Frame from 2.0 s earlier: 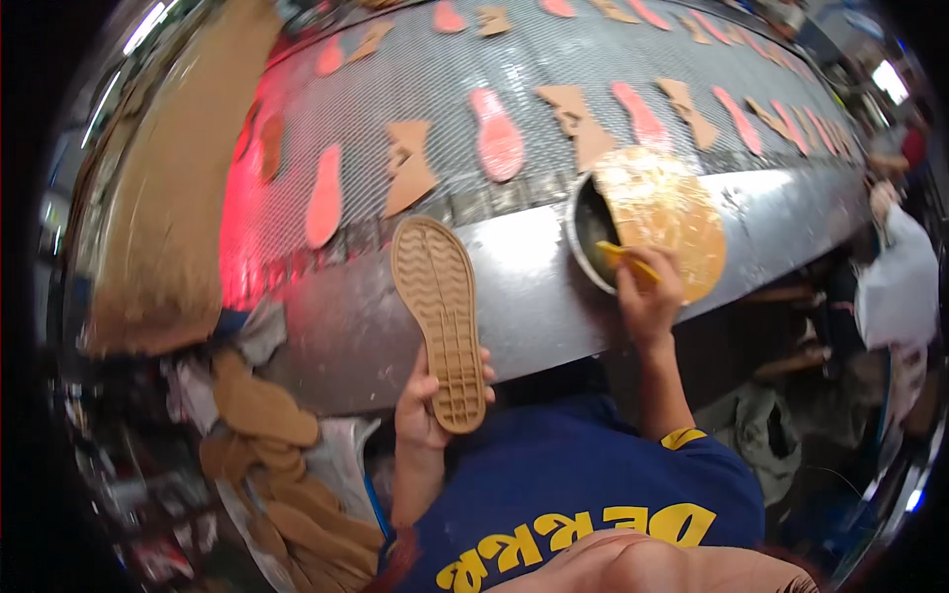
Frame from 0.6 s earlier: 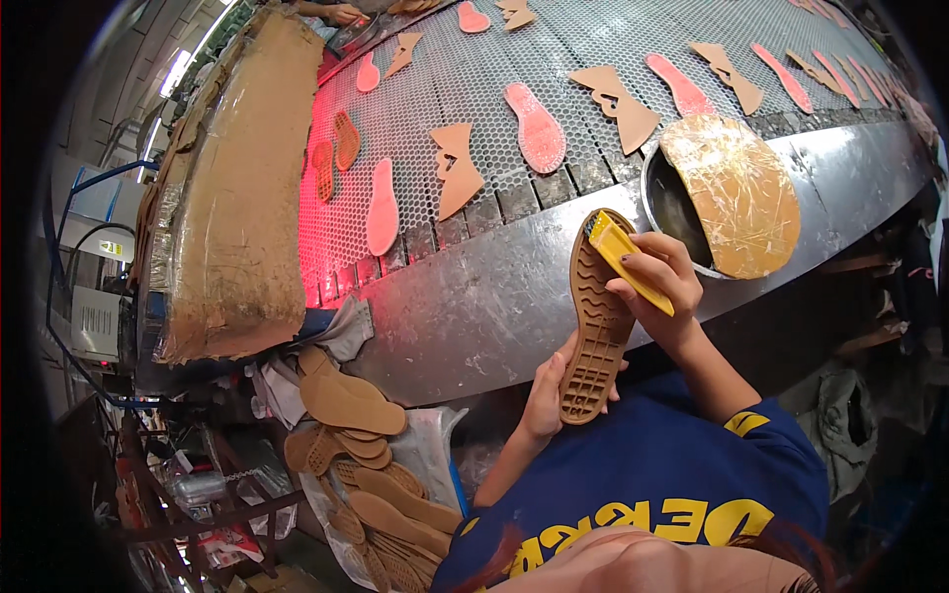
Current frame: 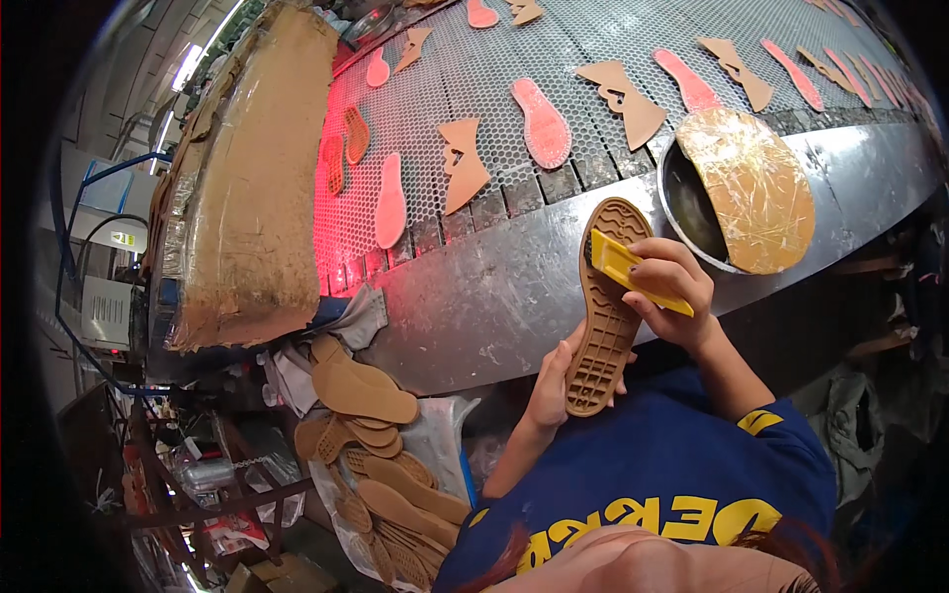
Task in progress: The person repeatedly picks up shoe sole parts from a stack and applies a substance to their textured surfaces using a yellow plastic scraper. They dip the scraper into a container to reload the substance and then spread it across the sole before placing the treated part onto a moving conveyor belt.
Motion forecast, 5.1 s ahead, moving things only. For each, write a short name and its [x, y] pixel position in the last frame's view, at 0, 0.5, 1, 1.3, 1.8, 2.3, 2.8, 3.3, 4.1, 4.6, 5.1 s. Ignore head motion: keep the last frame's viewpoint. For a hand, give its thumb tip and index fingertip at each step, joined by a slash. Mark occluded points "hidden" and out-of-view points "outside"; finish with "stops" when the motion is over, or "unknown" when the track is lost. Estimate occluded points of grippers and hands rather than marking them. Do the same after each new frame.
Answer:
yellow plastic scraper: [638, 273] [641, 293] [642, 328] [646, 326] [651, 308] [662, 293] [718, 184] [736, 199] [709, 228] [673, 271] [651, 300]
tan rubber shoe sole: [608, 307] [603, 275] [589, 255] [599, 257] [619, 261] [635, 255] [549, 229] [560, 297] [606, 300] [631, 299] [618, 298]
left hand: [560, 335]/[606, 313] [547, 299]/[602, 275] [541, 270]/[597, 245] [543, 266]/[600, 244] [547, 260]/[611, 250] [562, 257]/[625, 253] [554, 261]/[548, 227] [599, 297]/[549, 250] [649, 301]/[598, 257] [653, 308]/[602, 281] [649, 282]/[587, 267]
right hand: [624, 296]/[640, 270] [632, 319]/[644, 289] [631, 358]/[645, 324] [643, 355]/[647, 324] [660, 321]/[650, 303] [669, 304]/[667, 301] [712, 188]/[714, 178] [733, 203]/[732, 192] [704, 249]/[717, 222] [662, 302]/[680, 268] [641, 332]/[657, 295]

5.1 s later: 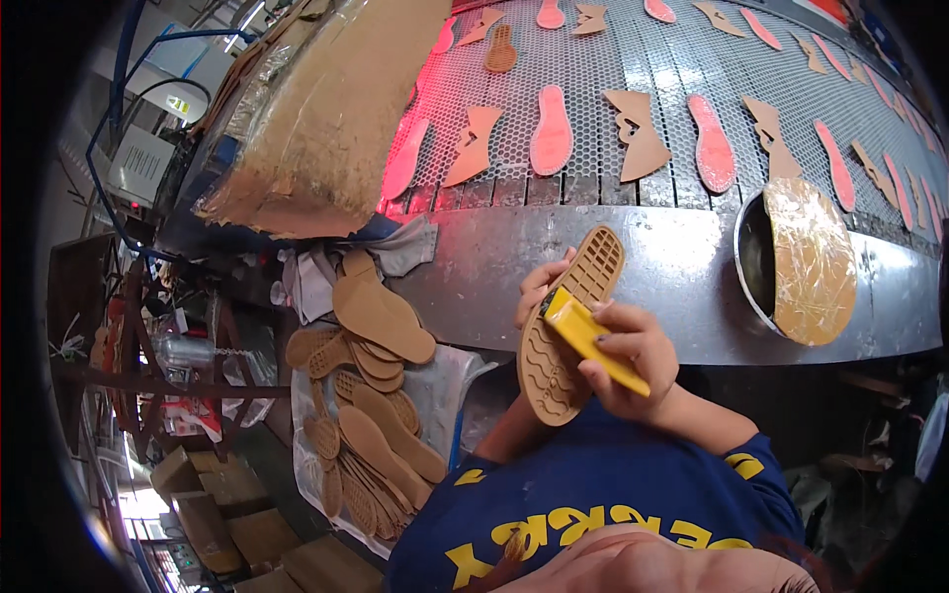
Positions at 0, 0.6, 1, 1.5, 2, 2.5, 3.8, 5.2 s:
yellow plastic scraper: [595, 341] [559, 355] [568, 347] [605, 326] [654, 279] [646, 346] [716, 272] [747, 267]
tan rubber shoe sole: [568, 326] [571, 304] [585, 310] [557, 313] [597, 310] [612, 310] [582, 213] [529, 48]
tan rubber shoe sole: [381, 316] [381, 316] [381, 316] [381, 316] [381, 316] [381, 316] [381, 316] [405, 274]
left hand: [607, 323]/[547, 286] [580, 300]/[568, 258] [563, 278]/[588, 273] [583, 337]/[608, 282] [564, 263]/[637, 276] [587, 260]/[650, 266] [553, 175]/[607, 167] [446, 298]/[414, 290]
right hand: [574, 367]/[601, 339] [548, 383]/[571, 354] [556, 374]/[578, 346] [610, 337]/[609, 326] [656, 298]/[650, 281] [656, 356]/[646, 352] [717, 276]/[716, 265] [741, 271]/[747, 258]

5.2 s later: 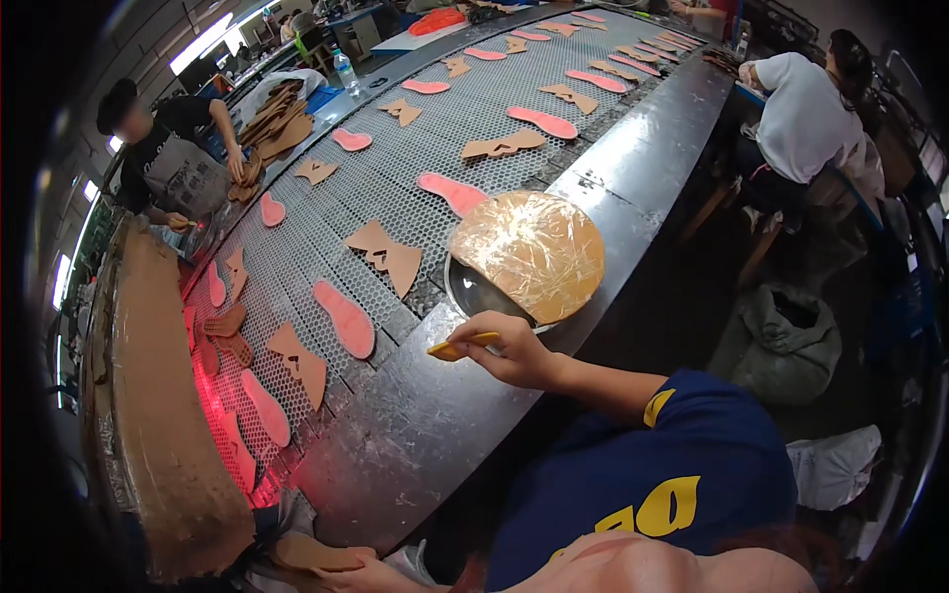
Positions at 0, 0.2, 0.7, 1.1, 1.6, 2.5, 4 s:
yellow plastic scraper: [463, 344] [477, 336] [528, 266] [524, 280] [529, 278] [464, 319] [461, 326]
tan rubber shoe sole: [314, 554] [329, 530] [372, 484] [388, 467] [417, 438] [456, 390] [470, 384]
left hand: [346, 551]/[323, 563] [370, 532]/[339, 538] [419, 491]/[376, 492] [423, 488]/[388, 481] [477, 466]/[435, 435] [438, 424]/[465, 391] [451, 425]/[482, 389]
right hand: [463, 351]/[454, 339] [478, 343]/[469, 331] [528, 271]/[525, 261] [525, 278]/[523, 270] [530, 277]/[527, 268] [481, 336]/[476, 327] [472, 335]/[469, 330]

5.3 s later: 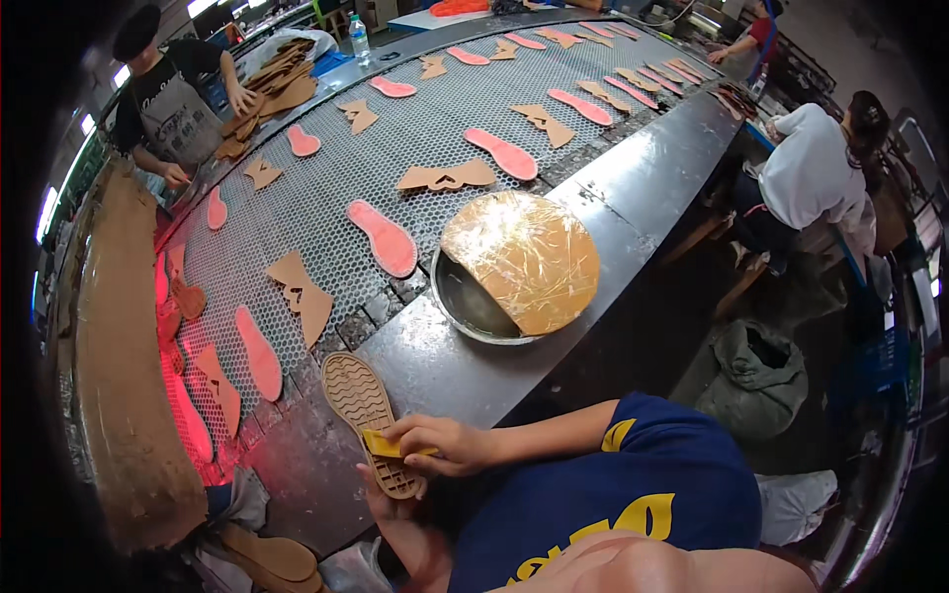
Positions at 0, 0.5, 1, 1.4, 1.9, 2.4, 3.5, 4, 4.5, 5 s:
yellow plastic scraper: [397, 446] [394, 468] [419, 467] [420, 470] [417, 458] [427, 374] [461, 317] [425, 407] [426, 440] [427, 477]
tan rubber shoe sole: [369, 423] [372, 422] [382, 419] [386, 416] [390, 416] [390, 418] [380, 509] [397, 502] [414, 491] [408, 475]
left hand: [350, 465]/[384, 437] [357, 459]/[390, 434] [367, 453]/[399, 423] [372, 447]/[400, 420] [373, 448]/[397, 422] [370, 445]/[405, 421] [410, 494]/[332, 503] [436, 491]/[365, 472] [398, 456]/[398, 428] [429, 434]/[365, 441]
right hand: [411, 461]/[405, 454] [425, 481]/[418, 473] [439, 479]/[432, 470] [443, 473]/[430, 469] [425, 444]/[410, 451] [449, 352]/[432, 355] [492, 313]/[473, 303] [456, 430]/[436, 404] [466, 478]/[438, 444] [482, 511]/[442, 480]

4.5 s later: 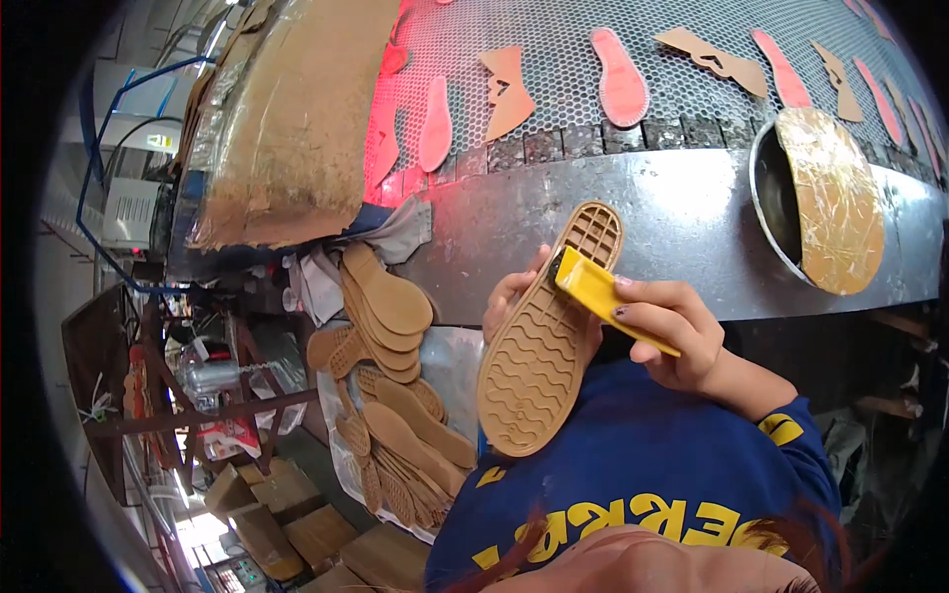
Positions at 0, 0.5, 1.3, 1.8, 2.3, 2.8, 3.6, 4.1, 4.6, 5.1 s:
yellow plastic scraper: [611, 299] [581, 339] [566, 386] [643, 300] [627, 300] [631, 307] [647, 241] [662, 242] [695, 242] [708, 237]
tan rubber shoe sole: [549, 329] [560, 317] [590, 309] [543, 262] [589, 278] [593, 286] [589, 284] [434, 61] [462, 48] [462, 48]
tan rubber shoe sole: [389, 291] [389, 291] [389, 291] [389, 291] [389, 291] [389, 291] [389, 291] [389, 291] [400, 280] [400, 269]
left hand: [562, 287]/[583, 258] [613, 291]/[544, 253] [647, 314]/[603, 239] [595, 283]/[589, 246] [545, 253]/[619, 254] [557, 252]/[629, 256] [554, 259]/[610, 247] [381, 113]/[400, 107] [435, 314]/[390, 317] [423, 293]/[407, 301]
right hand: [614, 368]/[619, 312] [599, 413]/[593, 353] [599, 455]/[588, 405] [648, 342]/[667, 331] [644, 319]/[630, 304] [655, 319]/[634, 311] [663, 255]/[650, 243] [680, 249]/[670, 237] [710, 245]/[702, 233] [724, 233]/[715, 221]

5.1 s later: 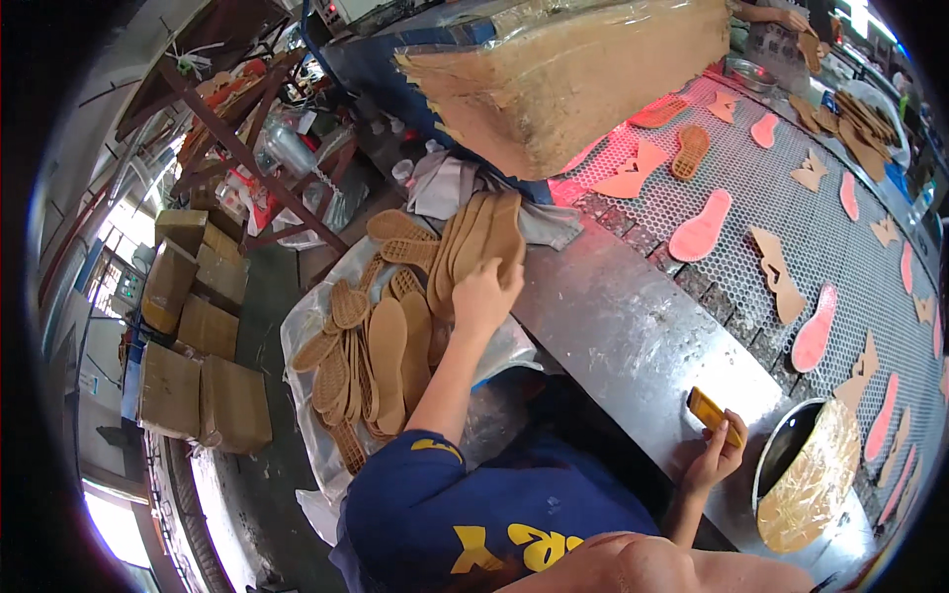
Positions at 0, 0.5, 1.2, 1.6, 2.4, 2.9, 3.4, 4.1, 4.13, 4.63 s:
yellow plastic scraper: [713, 417] [698, 410] [714, 410] [782, 464] [784, 464] [779, 457] [782, 461] [769, 416] stops
tan rubber shoe sole: [504, 237] [498, 295] [557, 222] [629, 296] [665, 344] [671, 350] [664, 342] [686, 401] stops
left hand: [515, 268]/[497, 261] [528, 264]/[521, 256] [574, 275]/[568, 260] [641, 360]/[652, 336] [663, 387]/[677, 356] [665, 394]/[684, 374] [654, 366]/[686, 372] [670, 410]/[695, 403] [671, 412]/[696, 403] [671, 424]/[699, 411]
right hand: [725, 423]/[727, 411] [708, 414]/[710, 407] [711, 415]/[722, 404] [770, 469]/[784, 470] [781, 466]/[789, 466] [775, 458]/[783, 456] [780, 464]/[787, 464] [754, 442]/[768, 432] stops

